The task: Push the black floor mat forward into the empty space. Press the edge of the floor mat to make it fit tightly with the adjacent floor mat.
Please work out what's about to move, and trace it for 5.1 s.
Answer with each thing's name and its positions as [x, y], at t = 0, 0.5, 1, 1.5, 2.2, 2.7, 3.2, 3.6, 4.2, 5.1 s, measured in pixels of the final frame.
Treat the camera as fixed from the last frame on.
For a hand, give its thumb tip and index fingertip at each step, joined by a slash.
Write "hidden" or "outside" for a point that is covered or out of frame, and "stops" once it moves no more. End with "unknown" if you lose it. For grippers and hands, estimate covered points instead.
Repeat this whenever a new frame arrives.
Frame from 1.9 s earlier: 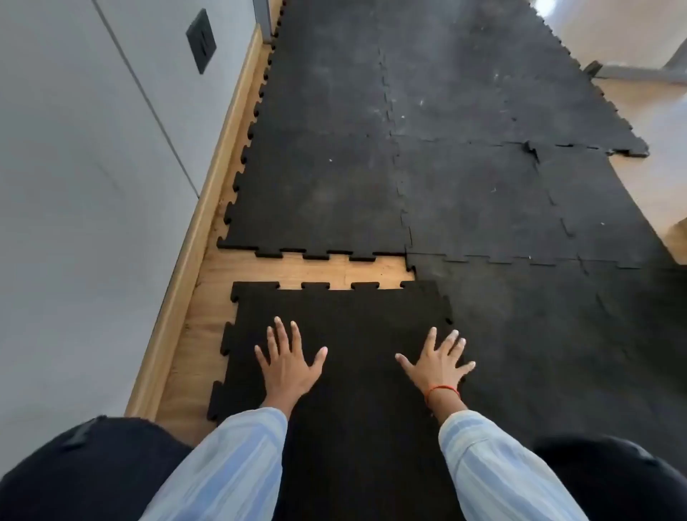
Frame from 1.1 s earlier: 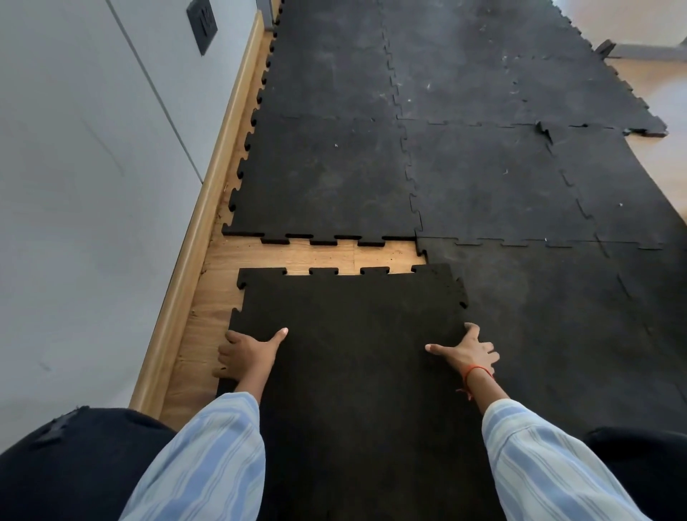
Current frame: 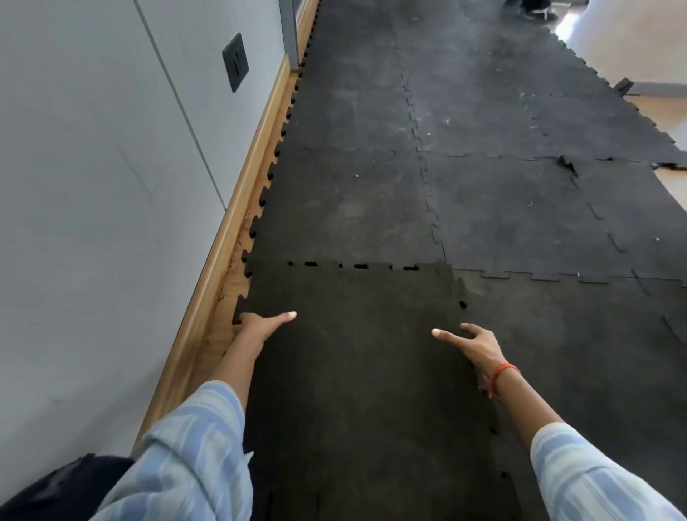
black interlocking floor mat: [360, 371] [352, 375] [350, 375] [352, 380] [350, 364] [341, 356] [338, 353] stops
left hand: [295, 316]/[240, 316] [327, 365]/[287, 314] [342, 371]/[317, 311] [352, 402]/[335, 344] [354, 327]/[337, 298] [341, 317]/[332, 270] [346, 317]/[334, 265] [341, 317]/[329, 266] [341, 317]/[323, 265] [340, 315]/[328, 257]
right hand: [431, 331]/[459, 326] [427, 339]/[470, 336] [418, 383]/[455, 333] [406, 412]/[406, 349] [383, 379]/[391, 329] [376, 340]/[396, 311] [410, 293]/[456, 278] [404, 302]/[450, 279] [401, 305]/[448, 285] [359, 293]/[366, 260]

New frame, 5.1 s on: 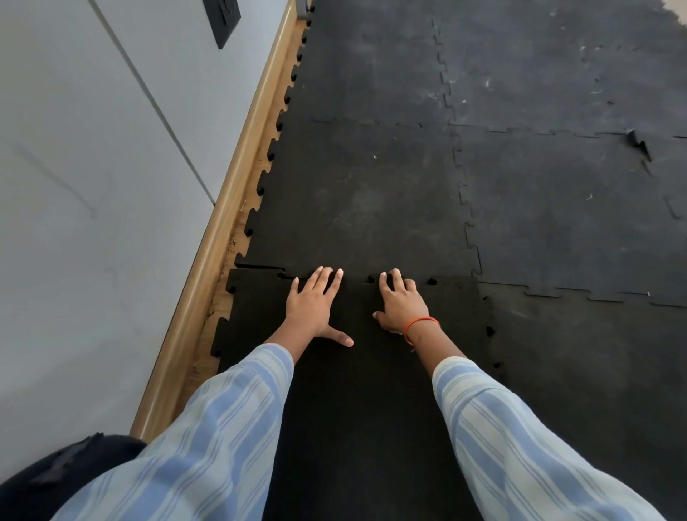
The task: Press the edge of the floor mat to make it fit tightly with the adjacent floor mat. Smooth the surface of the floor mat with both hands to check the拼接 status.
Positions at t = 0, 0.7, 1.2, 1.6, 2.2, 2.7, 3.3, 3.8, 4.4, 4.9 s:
left hand: [352, 340]/[338, 266] [350, 340]/[333, 268] [351, 341]/[335, 268] [312, 313]/[256, 276] [300, 298]/[245, 268] [319, 294]/[275, 267] [336, 301]/[322, 270] [355, 305]/[350, 274] [401, 319]/[392, 286] [405, 318]/[391, 285]
right hand: [375, 311]/[384, 269] [374, 314]/[380, 274] [388, 323]/[413, 278] [401, 305]/[471, 285] [419, 299]/[486, 292] [371, 304]/[406, 265] [353, 309]/[381, 274] [377, 310]/[413, 284] [419, 310]/[445, 286] [448, 322]/[486, 304]

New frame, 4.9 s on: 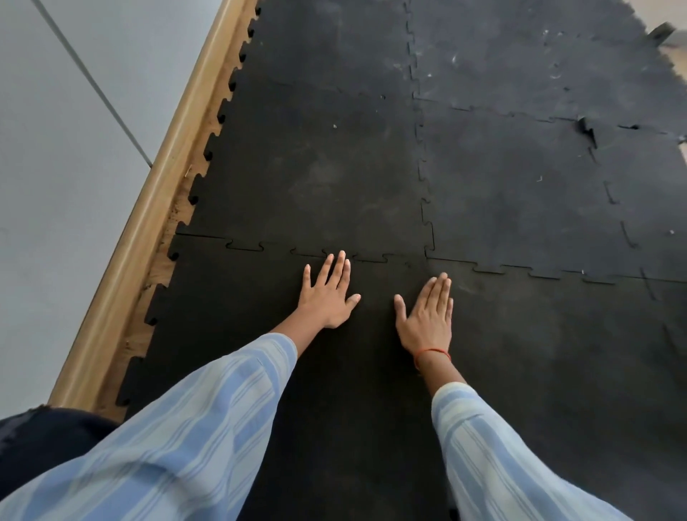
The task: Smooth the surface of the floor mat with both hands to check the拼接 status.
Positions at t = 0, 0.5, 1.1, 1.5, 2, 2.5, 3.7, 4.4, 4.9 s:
left hand: [357, 293]/[345, 259] [359, 293]/[346, 258] [369, 305]/[364, 270] [362, 314]/[357, 280] [359, 313]/[356, 282] [353, 313]/[346, 285] [345, 298]/[332, 265] [284, 267]/[263, 241] [267, 264]/[217, 236]
right hand: [399, 297]/[436, 279] [400, 293]/[432, 272] [404, 332]/[442, 316] [411, 366]/[435, 344] [408, 420]/[427, 396] [411, 450]/[429, 429] [399, 290]/[420, 270] [322, 276]/[346, 249] [343, 286]/[401, 257]

